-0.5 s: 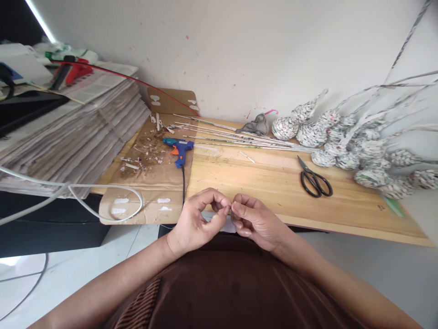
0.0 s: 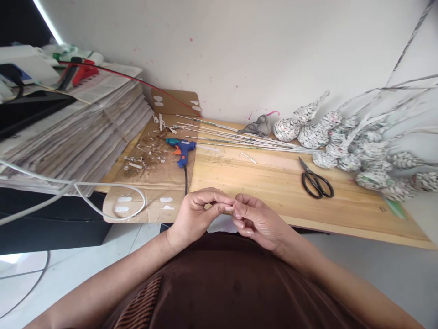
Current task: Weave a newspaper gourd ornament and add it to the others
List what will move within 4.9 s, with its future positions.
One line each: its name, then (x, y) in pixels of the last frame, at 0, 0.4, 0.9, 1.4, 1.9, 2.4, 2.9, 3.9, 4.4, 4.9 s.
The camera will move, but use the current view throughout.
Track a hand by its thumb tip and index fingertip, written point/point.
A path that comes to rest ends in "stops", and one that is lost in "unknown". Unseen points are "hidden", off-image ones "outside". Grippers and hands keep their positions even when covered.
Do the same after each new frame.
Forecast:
left hand: (232, 207)/(236, 205) (229, 204)/(233, 207) (229, 208)/(231, 211) (229, 210)/(229, 212) (232, 206)/(235, 204) (229, 208)/(231, 211) (233, 204)/(227, 208) (225, 202)/(220, 194) (226, 199)/(225, 191) (225, 200)/(226, 193)
right hand: (234, 203)/(242, 212) (233, 203)/(241, 213) (233, 202)/(243, 211) (233, 205)/(237, 212) (234, 205)/(239, 212) (232, 204)/(240, 210) (236, 203)/(241, 214) (230, 221)/(233, 220) (232, 206)/(228, 200) (235, 202)/(233, 205)

